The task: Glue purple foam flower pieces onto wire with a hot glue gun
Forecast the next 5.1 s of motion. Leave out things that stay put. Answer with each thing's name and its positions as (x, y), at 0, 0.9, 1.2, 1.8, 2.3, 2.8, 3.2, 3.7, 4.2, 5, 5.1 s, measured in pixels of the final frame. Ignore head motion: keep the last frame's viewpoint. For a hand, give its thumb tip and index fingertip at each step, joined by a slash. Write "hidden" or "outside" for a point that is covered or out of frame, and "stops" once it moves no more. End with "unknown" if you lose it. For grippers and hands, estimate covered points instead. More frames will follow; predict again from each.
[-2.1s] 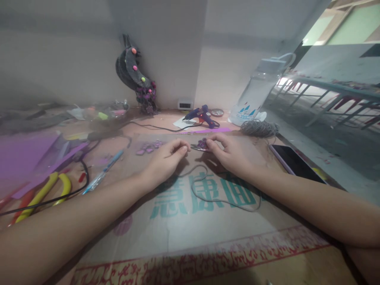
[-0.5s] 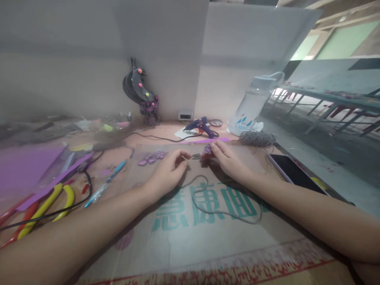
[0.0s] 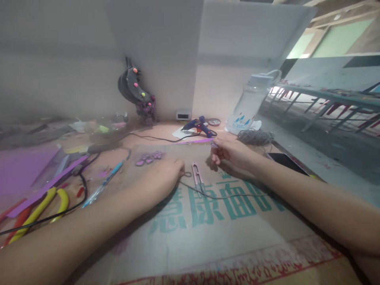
purple foam flower: (214, 146) (204, 187) (207, 164) (210, 160) (213, 177) (208, 148) (201, 172) (207, 209) (188, 160) (226, 170) (239, 191)
grey yarn strand: (211, 198) (191, 177) (194, 161) (194, 156) (200, 160) (194, 156) (207, 150) (208, 152) (178, 155) (201, 151) (207, 153)
left hand: (181, 172)/(181, 178) (183, 175)/(180, 178) (181, 170)/(178, 171) (178, 158)/(174, 162) (176, 153)/(174, 156) (172, 147)/(171, 148) stops
right hand: (212, 140)/(213, 149) (202, 181)/(204, 193) (206, 158)/(207, 162) (209, 154)/(203, 160) (208, 170)/(206, 180) (208, 146)/(204, 151) (200, 163)/(194, 172) (197, 190)/(204, 203) (187, 157)/(183, 161) (229, 173)/(231, 181) (233, 177)/(238, 186)

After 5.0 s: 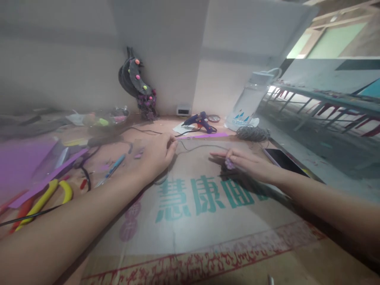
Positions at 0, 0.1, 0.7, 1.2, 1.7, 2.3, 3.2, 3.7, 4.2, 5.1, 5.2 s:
purple foam flower: (229, 164) (242, 183) (266, 204) (202, 154) (199, 160) (199, 158) (199, 158) (196, 160) (200, 160) (197, 162) (197, 162)
grey yarn strand: (205, 146) (211, 148) (216, 148) (240, 154) stops
left hand: (176, 143)/(176, 145) (176, 143)/(176, 144) (186, 155)/(184, 157) (194, 163)/(198, 160) (197, 162)/(195, 165) (198, 162)/(196, 165) (197, 162)/(196, 165) (193, 160)/(194, 162) (195, 161)/(196, 162) (195, 160)/(193, 165) (195, 160)/(193, 165)
right hand: (232, 166)/(234, 174) (236, 170)/(241, 179) (258, 190)/(262, 200) (205, 148)/(207, 155) (206, 149)/(203, 158) (201, 154)/(204, 159) (201, 154)/(201, 157) (202, 154)/(202, 159) (201, 158)/(201, 152) (198, 158)/(200, 164) (198, 158)/(200, 164)

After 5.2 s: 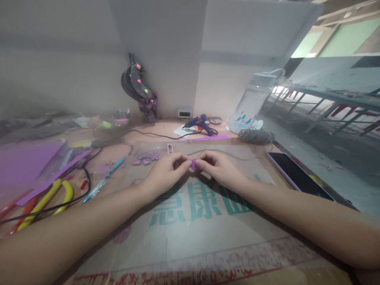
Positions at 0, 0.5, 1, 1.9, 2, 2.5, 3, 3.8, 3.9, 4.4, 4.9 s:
purple foam flower: (194, 165) (193, 164) (194, 163) (193, 163) (193, 162) (189, 157) stops
blue hot glue gun: (199, 123) (199, 123) (199, 123) (206, 115) (206, 114) (235, 160) (222, 164) stops
left hand: (192, 162)/(190, 168) (192, 162)/(191, 168) (191, 159)/(191, 167) (190, 159)/(189, 167) (190, 159)/(189, 167) (184, 154)/(185, 162) stops
right hand: (194, 161)/(197, 167) (195, 160)/(197, 165) (210, 149)/(208, 149) unknown

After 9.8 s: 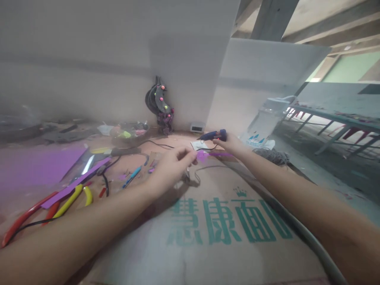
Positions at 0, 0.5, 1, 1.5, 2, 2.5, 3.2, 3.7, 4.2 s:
purple foam flower: (202, 156) (183, 126) (181, 127) (202, 167) (208, 177) (210, 180) (210, 182) (215, 178) (213, 179)
grey yarn strand: (211, 166) (211, 166) (214, 167) (219, 170) (232, 172) (234, 171) (241, 173) (257, 179) (255, 178)
left hand: (197, 153)/(197, 163) (178, 123)/(179, 133) (176, 123)/(178, 133) (200, 163)/(199, 171) (206, 172)/(201, 181) (206, 175)/(203, 184) (206, 178)/(202, 188) (214, 196)/(208, 185) (212, 192)/(211, 189)
right hand: (213, 141)/(215, 139) (222, 141)/(225, 135) (177, 201)/(178, 205) (241, 201)/(238, 203) (237, 218)/(238, 224) (220, 182)/(214, 181) (213, 183)/(209, 183) (216, 178)/(216, 181) (215, 178)/(214, 182)

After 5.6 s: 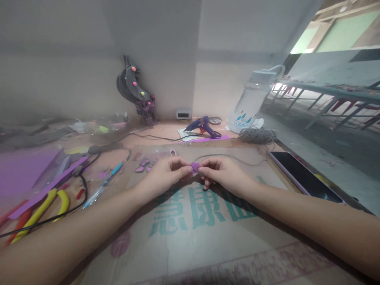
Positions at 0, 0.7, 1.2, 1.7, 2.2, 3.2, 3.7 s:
grey yarn strand: (224, 155) (223, 156) (228, 157) (229, 158) (198, 159) (231, 160) (235, 161)
left hand: (194, 168)/(191, 172) (195, 167)/(191, 174) (194, 166)/(190, 174) (191, 162)/(188, 170) (194, 168)/(191, 175) (194, 168)/(193, 174) (188, 157)/(190, 167)
right hand: (196, 170)/(197, 173) (195, 170)/(197, 173) (199, 164)/(197, 164) (195, 171)/(193, 163) (207, 161)/(205, 156) (198, 164)/(200, 172) (200, 162)/(204, 171)

